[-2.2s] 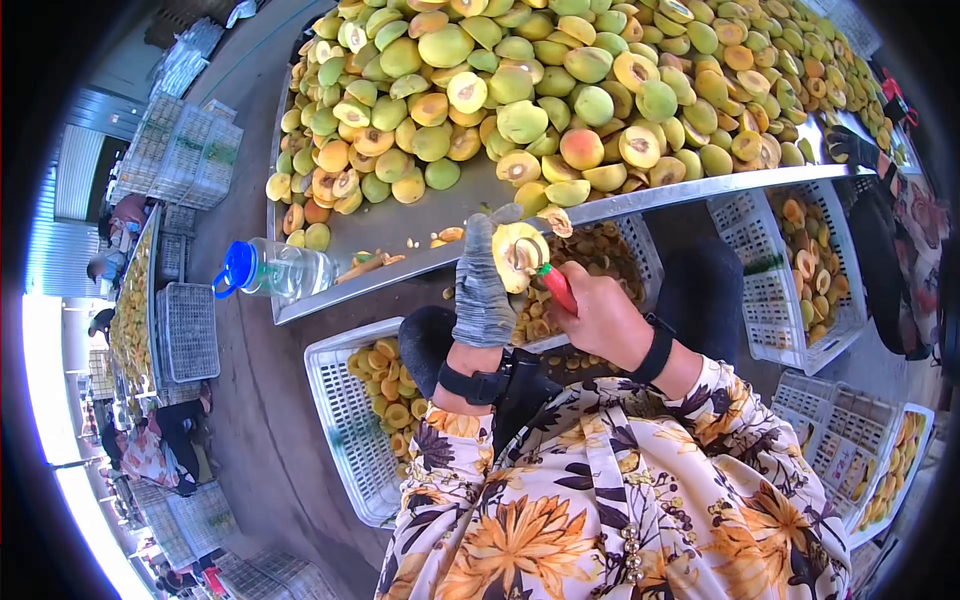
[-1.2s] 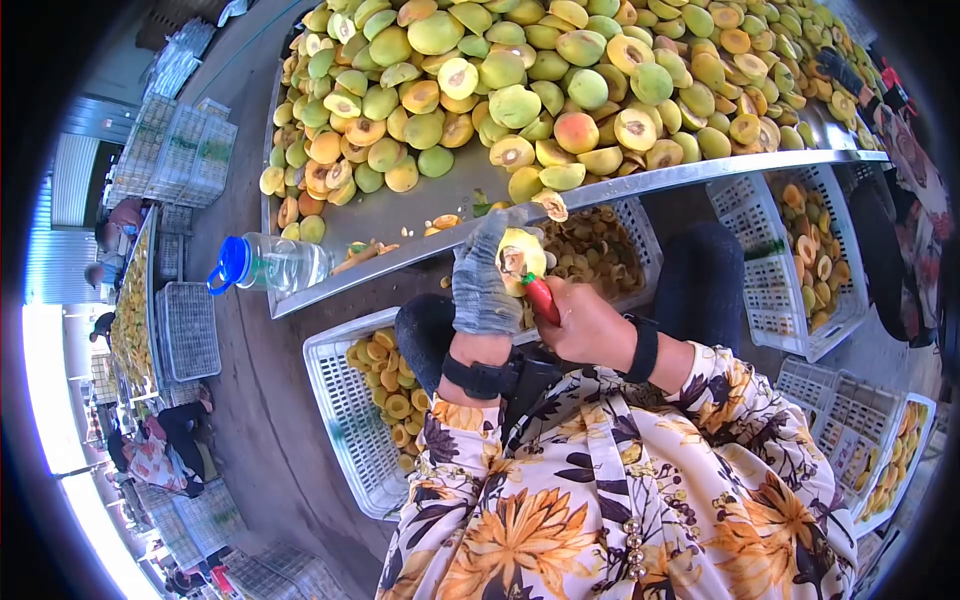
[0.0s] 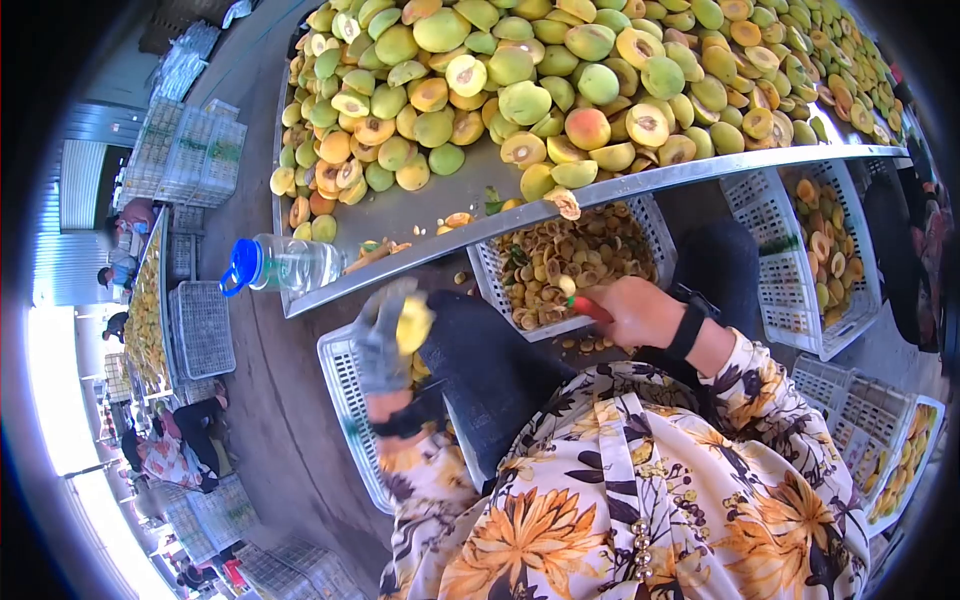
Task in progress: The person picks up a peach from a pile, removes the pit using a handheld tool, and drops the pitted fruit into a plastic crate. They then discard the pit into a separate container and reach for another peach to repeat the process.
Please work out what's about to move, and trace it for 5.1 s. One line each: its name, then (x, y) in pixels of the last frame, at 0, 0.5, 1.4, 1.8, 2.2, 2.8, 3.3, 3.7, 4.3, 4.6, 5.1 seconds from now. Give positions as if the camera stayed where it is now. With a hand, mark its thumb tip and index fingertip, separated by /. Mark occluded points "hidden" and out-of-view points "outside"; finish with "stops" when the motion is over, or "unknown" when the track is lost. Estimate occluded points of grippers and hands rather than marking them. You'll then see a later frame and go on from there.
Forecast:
red-handled pitting tool: (583, 304) (652, 251) (565, 266) (585, 268) (582, 276) (586, 267) (567, 272) (571, 276) (596, 243) (601, 225) (568, 261)
yellow peach half: (522, 148) (534, 146) (536, 241) (578, 232) (580, 236) (584, 231) (563, 237) (571, 241) (549, 240) (574, 242) (546, 234)
left hand: (426, 311)/(404, 287) (535, 153)/(512, 123) (496, 225)/(512, 212) (549, 226)/(545, 202) (549, 220)/(553, 201) (552, 219)/(559, 201) (531, 212)/(545, 205) (546, 214)/(555, 206) (484, 198)/(545, 209) (503, 188)/(565, 197) (491, 205)/(533, 202)
right hand: (593, 331)/(588, 317) (643, 279)/(646, 260) (558, 292)/(572, 267) (577, 295)/(588, 275) (576, 308)/(581, 286) (579, 298)/(583, 269) (566, 305)/(569, 280) (571, 308)/(573, 288) (573, 271)/(586, 252) (566, 248)/(583, 221) (558, 289)/(571, 268)

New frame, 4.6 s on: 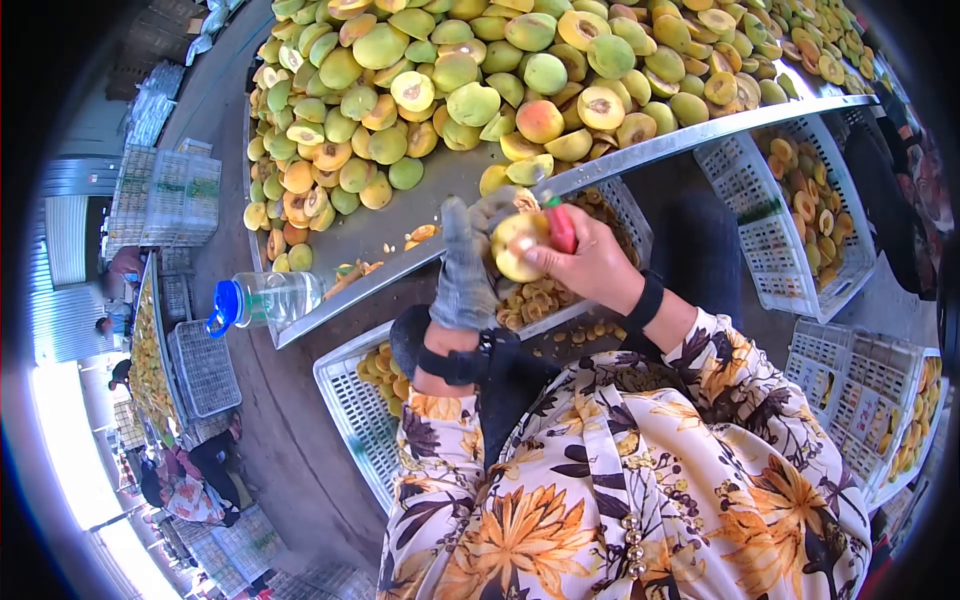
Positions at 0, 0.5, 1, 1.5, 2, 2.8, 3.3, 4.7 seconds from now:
red-handled pitting tool: (557, 220) (530, 261) (542, 276) (542, 267) (538, 282) (534, 276) (537, 274) (525, 301)
yellow peach half: (521, 246) (494, 242) (518, 248) (521, 243) (513, 260) (511, 257) (518, 248) (506, 276)
left hand: (447, 200)/(517, 198) (443, 218)/(488, 206) (474, 208)/(505, 208) (478, 205)/(513, 204) (511, 220)/(527, 223) (508, 213)/(528, 218) (495, 208)/(507, 208) (492, 236)/(511, 235)
right hand: (522, 251)/(539, 219) (522, 291)/(534, 268) (542, 306)/(547, 286) (540, 298)/(541, 275) (542, 311)/(543, 290) (543, 300)/(543, 287) (537, 305)/(543, 294) (533, 321)/(528, 304)

